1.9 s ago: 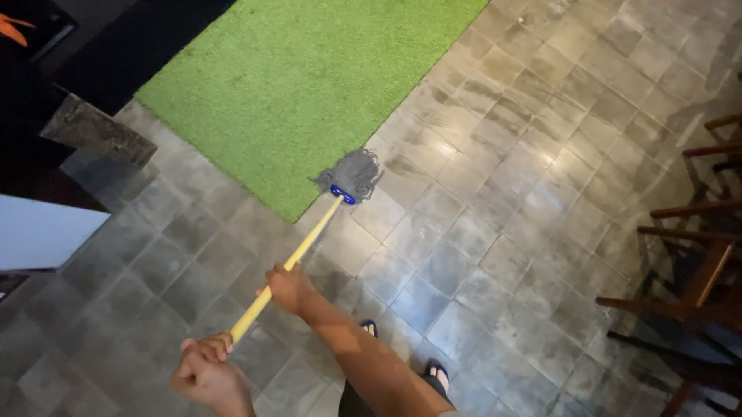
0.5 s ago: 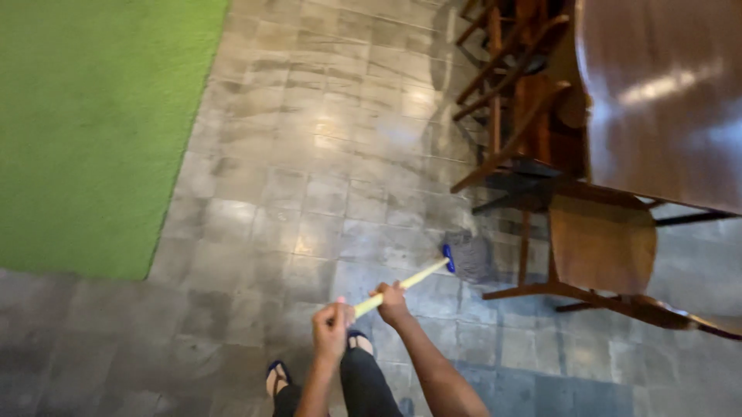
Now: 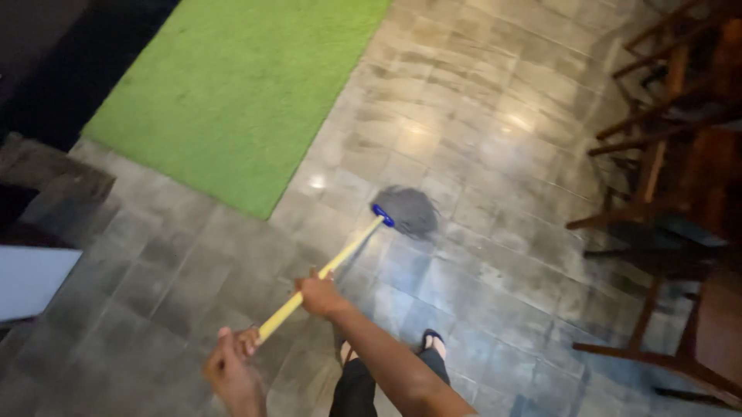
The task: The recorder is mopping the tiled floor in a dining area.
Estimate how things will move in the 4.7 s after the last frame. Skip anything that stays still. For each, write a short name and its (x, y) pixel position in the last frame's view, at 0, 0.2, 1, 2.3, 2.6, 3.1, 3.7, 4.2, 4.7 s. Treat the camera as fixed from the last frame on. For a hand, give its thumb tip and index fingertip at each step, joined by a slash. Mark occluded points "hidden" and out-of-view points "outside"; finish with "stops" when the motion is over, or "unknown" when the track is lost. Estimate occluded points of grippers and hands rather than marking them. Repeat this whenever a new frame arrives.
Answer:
string mop with yellow handle: (342, 256) (266, 259) (452, 315) (214, 327) (224, 344) (439, 400) outside outside outside
left hand: (223, 332)/(236, 360) (144, 383)/(166, 404) (354, 302)/(359, 329) outside outside (336, 384)/(338, 397) outside outside outside
right hand: (291, 297)/(298, 290) (222, 323)/(227, 306) (398, 321)/(406, 312) (181, 372)/(199, 357) (190, 380)/(193, 361) (386, 390)/(391, 386) outside outside outside

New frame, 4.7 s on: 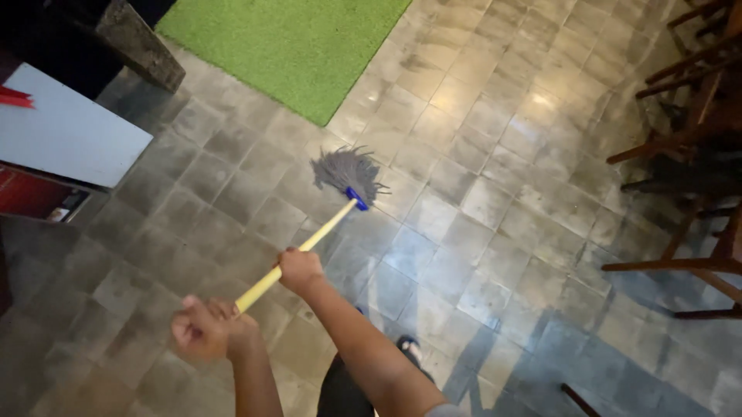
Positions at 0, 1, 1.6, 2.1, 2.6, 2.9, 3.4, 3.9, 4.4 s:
string mop with yellow handle: (314, 239) (583, 355) (387, 301) (272, 322) (448, 376) outside outside (231, 400) (368, 416)
left hand: (188, 303)/(201, 323) (530, 342)/(535, 360) outside/(311, 400) outside (354, 364)/(354, 389) outside outside outside outside
right hand: (276, 273)/(279, 272) (511, 338)/(520, 345) (350, 323)/(339, 321) (223, 354)/(239, 349) (397, 364)/(401, 365) (479, 416)/(479, 414) (414, 412)/(415, 410) outside outside

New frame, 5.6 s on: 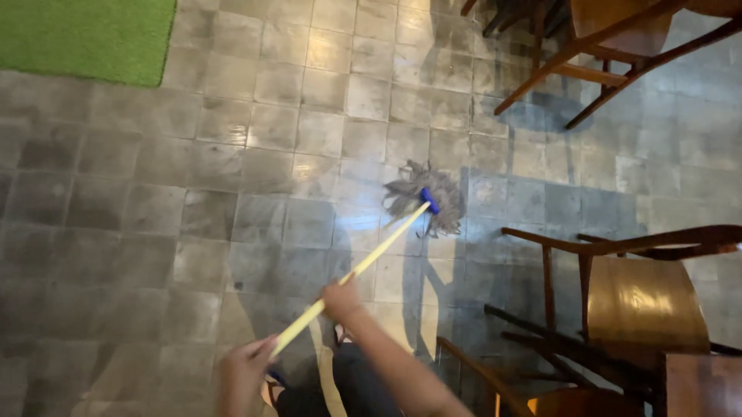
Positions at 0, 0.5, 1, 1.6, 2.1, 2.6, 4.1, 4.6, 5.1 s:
string mop with yellow handle: (371, 257) (347, 266) (304, 303) (448, 310) (148, 399) outside outside outside outside
left hand: (275, 340)/(272, 339) (239, 368)/(241, 363) (88, 398)/(129, 380) (320, 346)/(342, 350) unknown
right hand: (319, 300)/(328, 297) (291, 315)/(298, 313) (256, 339)/(258, 336) (392, 330)/(395, 329) outside outside outside outside outside

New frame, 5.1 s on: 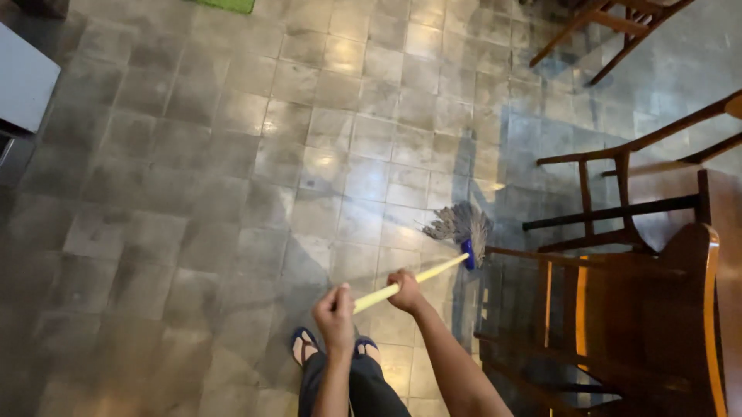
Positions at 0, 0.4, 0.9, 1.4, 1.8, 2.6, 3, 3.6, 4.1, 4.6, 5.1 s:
string mop with yellow handle: (425, 275) (290, 272) (336, 312) (523, 336) (393, 321) (236, 402) (390, 401) outside outside outside outside
left hand: (340, 287)/(344, 306) (124, 394)/(137, 405) (166, 383)/(172, 388) (469, 355)/(462, 370) (276, 398)/(283, 405) outside outside outside outside outside outside
right hand: (383, 289)/(387, 289) (246, 315)/(251, 309) (285, 335)/(296, 334) (473, 339)/(477, 336) (347, 352)/(340, 325) outside/(195, 412) (345, 385)/(353, 377) outside outside outside outside

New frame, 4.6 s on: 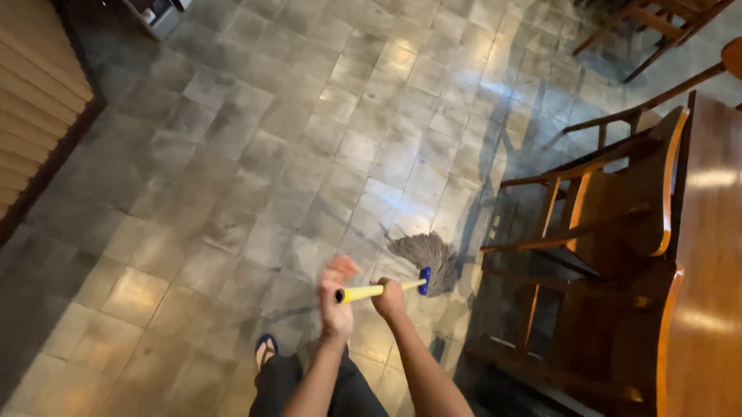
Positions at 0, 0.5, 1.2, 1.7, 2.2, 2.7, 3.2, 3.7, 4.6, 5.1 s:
string mop with yellow handle: (406, 286) (245, 259) (317, 312) (357, 294) (140, 306) (293, 329) (388, 377) outside outside outside
left hand: (327, 262)/(335, 261) (155, 306)/(164, 327) (216, 323)/(220, 335) (277, 310)/(278, 314) outside (179, 350)/(186, 361) (331, 401)/(331, 416) outside outside outside
right hand: (370, 281)/(374, 285) (228, 291)/(222, 287) (287, 324)/(289, 320) (325, 305)/(328, 305) (109, 340)/(106, 336) (260, 339)/(259, 332) (348, 376)/(360, 360) outside outside outside

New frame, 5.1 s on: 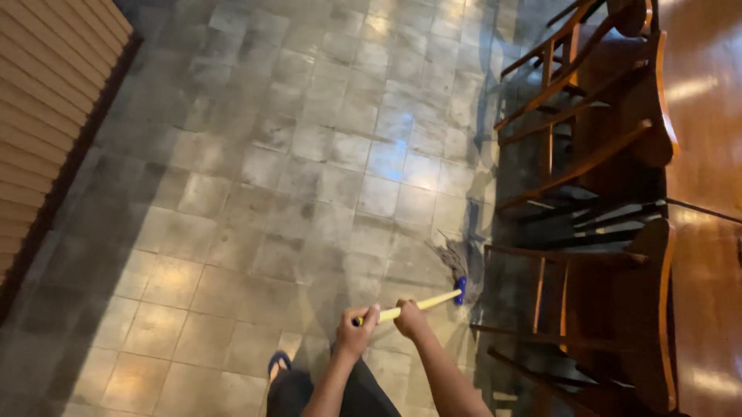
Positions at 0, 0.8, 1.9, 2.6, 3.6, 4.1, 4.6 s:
string mop with yellow handle: (425, 303) (82, 360) (383, 367) (214, 411) outside outside outside
left hand: (374, 307)/(370, 319) outside (309, 401)/(310, 409) outside outside outside outside
right hand: (392, 310)/(395, 307) (68, 402)/(79, 389) (344, 373)/(347, 369) outside outside outside outside

